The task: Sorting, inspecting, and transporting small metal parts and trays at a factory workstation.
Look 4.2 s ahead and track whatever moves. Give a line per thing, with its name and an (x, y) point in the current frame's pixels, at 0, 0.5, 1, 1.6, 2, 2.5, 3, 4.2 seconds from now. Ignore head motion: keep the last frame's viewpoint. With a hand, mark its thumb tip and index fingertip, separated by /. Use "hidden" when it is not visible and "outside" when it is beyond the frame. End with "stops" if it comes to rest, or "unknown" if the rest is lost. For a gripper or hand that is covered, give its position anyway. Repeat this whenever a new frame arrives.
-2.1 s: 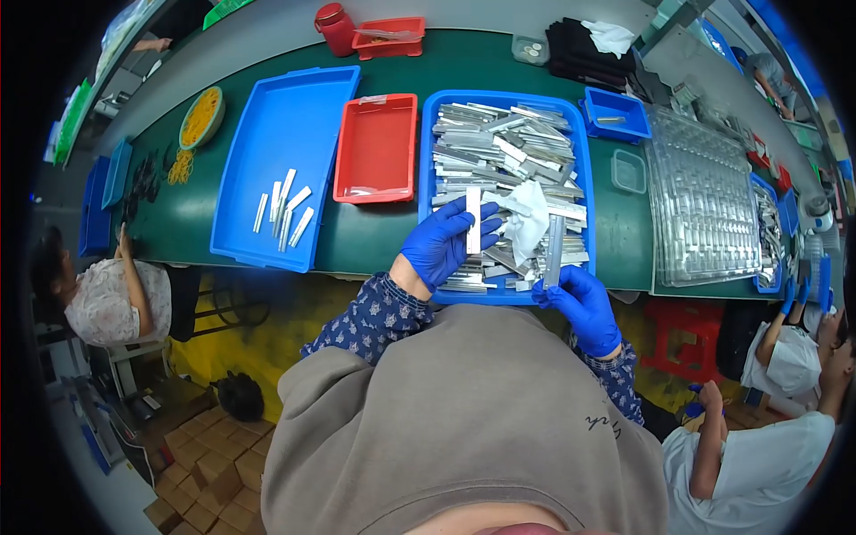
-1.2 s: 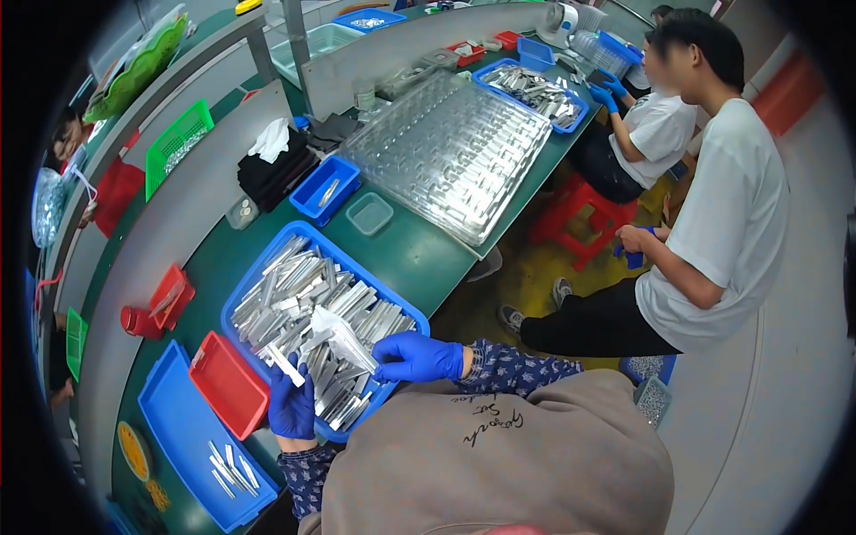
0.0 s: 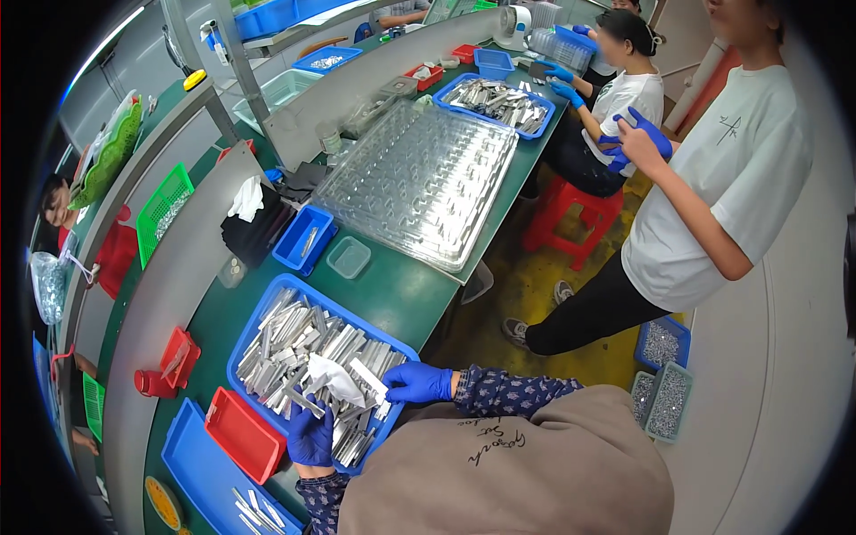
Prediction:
flat silver metal strip: (304, 403) (309, 404) (318, 403) (324, 405) (330, 401) (330, 406) (311, 407) (322, 361)
flat silver metal strip: (370, 377) (372, 376) (352, 378) (337, 397) (340, 390) (336, 399) (316, 398) (324, 357)
left hand: (306, 415)/(298, 390) (312, 416)/(305, 389) (314, 410)/(316, 388) (323, 414)/(320, 386) (321, 408)/(324, 382) (333, 405)/(332, 388) (301, 408)/(309, 389) (308, 366)/(318, 349)
right hand: (391, 397)/(393, 394) (392, 395)/(391, 391) (371, 400)/(374, 399) (361, 414)/(365, 409) (365, 406)/(366, 401) (366, 412)/(369, 406) (348, 379)/(330, 357) (335, 375)/(327, 350)

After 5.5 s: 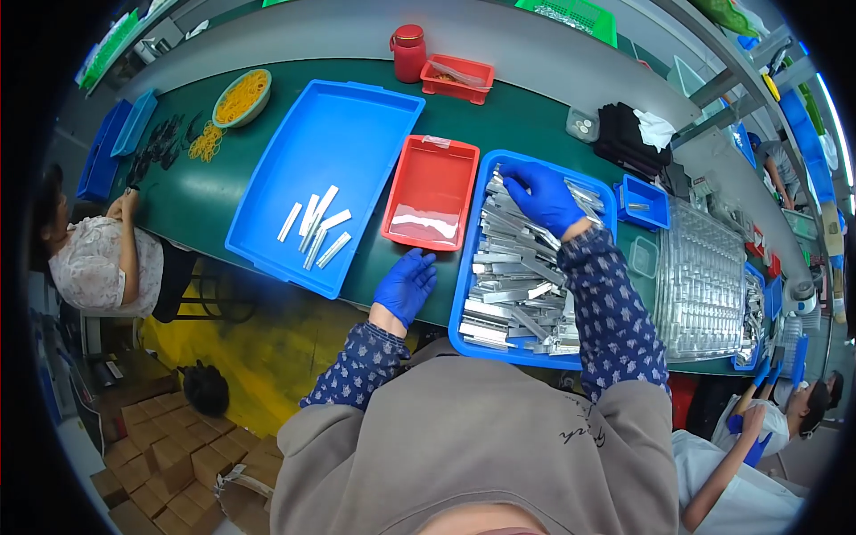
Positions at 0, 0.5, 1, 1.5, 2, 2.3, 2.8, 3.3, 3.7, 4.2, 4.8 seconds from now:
shallow red plastic tray with tape label: (431, 193) (438, 198) (434, 204) (432, 205) (435, 198) (447, 192) (505, 203) (574, 245) (633, 305) (674, 348) (692, 387)
left hand: (414, 258)/(420, 252) (420, 259)/(421, 252) (417, 259)/(418, 252) (406, 258)/(408, 251) (396, 247)/(399, 239) (399, 236)/(403, 227) (437, 226)/(443, 218) (512, 234)/(524, 227) (589, 273)/(596, 273) (656, 318)/(660, 319) (685, 352)/(687, 354)
right hand: (509, 183)/(507, 174) (462, 141)/(462, 142) (460, 149)/(458, 151) (464, 151)/(463, 154) (483, 149)/(478, 153) (507, 150)/(501, 154) (577, 186)/(568, 187) (636, 262)/(627, 259) (678, 335)/(666, 332) (699, 380)/(696, 371) (706, 419)/(705, 411)

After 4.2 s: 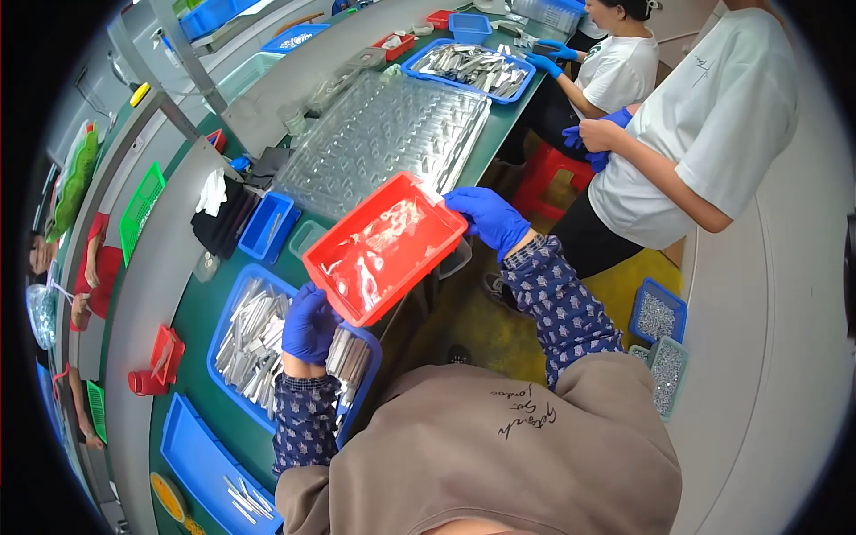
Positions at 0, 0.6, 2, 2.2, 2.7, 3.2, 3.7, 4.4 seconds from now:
shallow red plastic tray with tape label: (384, 249) (464, 209) (539, 186) (551, 185) (576, 182) (600, 180) (613, 176) (651, 176)
left hand: (320, 291)/(329, 279) (391, 234)/(400, 226) (473, 172)/(481, 171) (491, 170)/(495, 168) (522, 166)/(528, 165) (553, 167)/(557, 165) (568, 157)/(573, 157) (619, 150)/(621, 151)
right hand: (448, 203)/(439, 204) (528, 182)/(516, 181) (603, 192)/(592, 190) (614, 194)/(604, 191) (629, 198)/(622, 195) (645, 195)/(638, 190) (658, 194)/(651, 191) (684, 205)/(679, 200)

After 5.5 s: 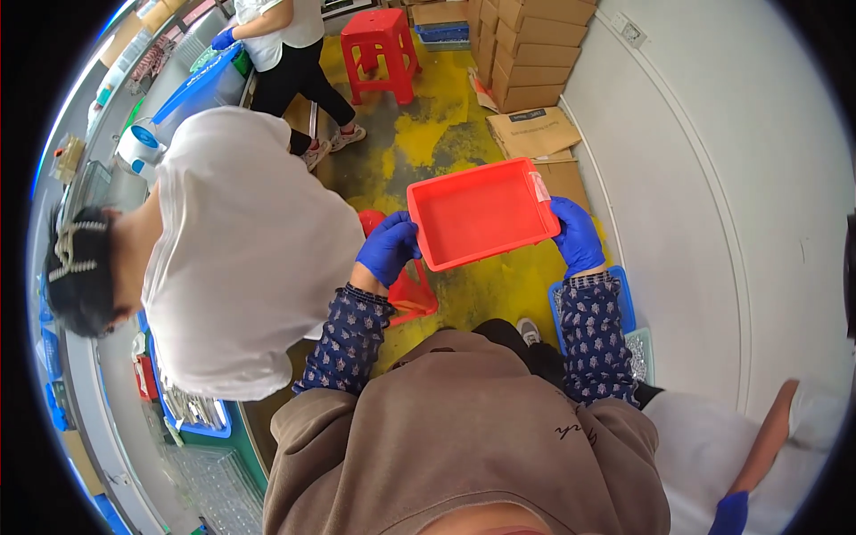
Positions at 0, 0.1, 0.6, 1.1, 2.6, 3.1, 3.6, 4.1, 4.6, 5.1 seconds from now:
shallow red plastic tray with tape label: (483, 213) (484, 188) (463, 101) (406, 61) (270, 118) (243, 148) (226, 173) (219, 184) (209, 186) (205, 185)
left hand: (411, 223)/(416, 223) (414, 203)/(419, 202) (406, 140)/(411, 135) (364, 96)/(368, 93) (274, 145)/(271, 145) (254, 173)/(250, 174) (245, 190)/(242, 192) (242, 191)/(239, 194) (239, 190)/(235, 196) (235, 194)/(232, 200)
right hand: (557, 203)/(545, 200) (554, 182)/(542, 179) (514, 88)/(504, 91) (452, 45)/(445, 50) (269, 93)/(268, 99) (234, 126)/(234, 133) (212, 159)/(213, 166) (202, 179)/(204, 186) (191, 180)/(189, 184) (208, 158)/(201, 153)

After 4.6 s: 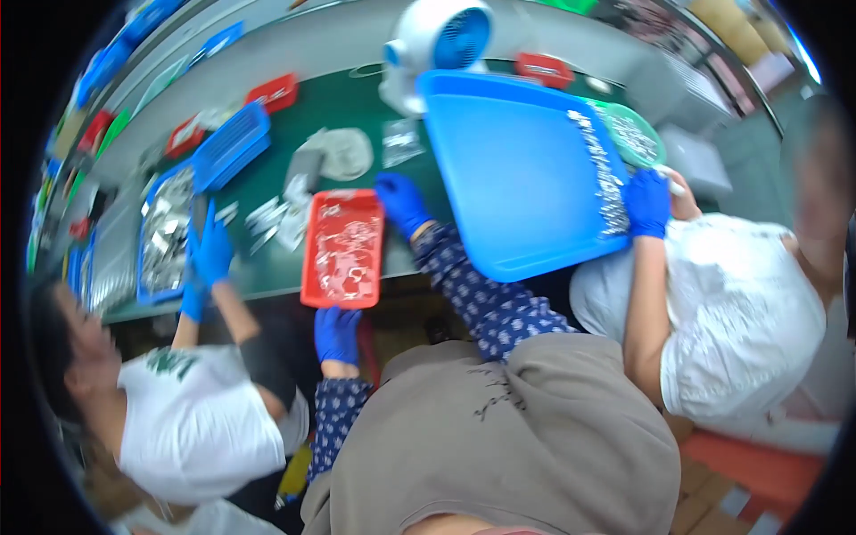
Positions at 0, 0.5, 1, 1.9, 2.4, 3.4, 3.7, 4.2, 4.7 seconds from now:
shallow red plastic tray with tape label: (344, 249) (349, 236) (356, 224) (347, 247) stops
left hand: (336, 305)/(333, 296) (330, 300)/(331, 287) (340, 297)/(338, 285) (360, 344)/(362, 337) (348, 404)/(351, 399) (354, 457)/(351, 450) (345, 484)/(343, 477) (353, 490)/(350, 483) (343, 503)/(337, 496)
right hand: (379, 185)/(381, 176) (407, 219)/(423, 195) (420, 237)/(430, 210) (437, 229)/(434, 207) (440, 213)/(437, 194) (437, 210)/(433, 194) (414, 302)/(405, 294) (389, 392)/(392, 394) (370, 442)/(369, 441)

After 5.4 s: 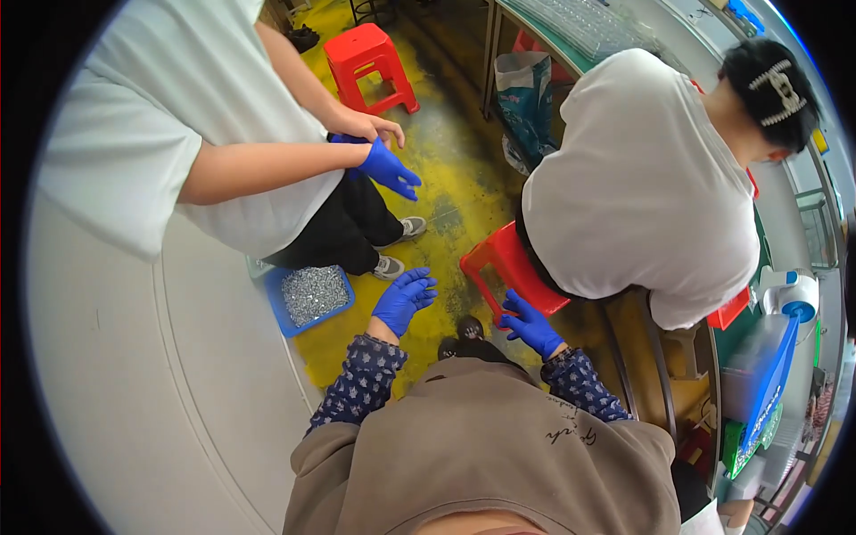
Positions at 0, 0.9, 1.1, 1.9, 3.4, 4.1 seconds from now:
left hand: (421, 283)/(426, 273) (378, 101)/(381, 100) (396, 76)/(399, 75) outside/(395, 2) outside outside
right hand: (502, 318)/(509, 291) (429, 96)/(431, 85) (458, 83)/(460, 79) outside (516, 2)/(520, 7) (514, 2)/(519, 5)

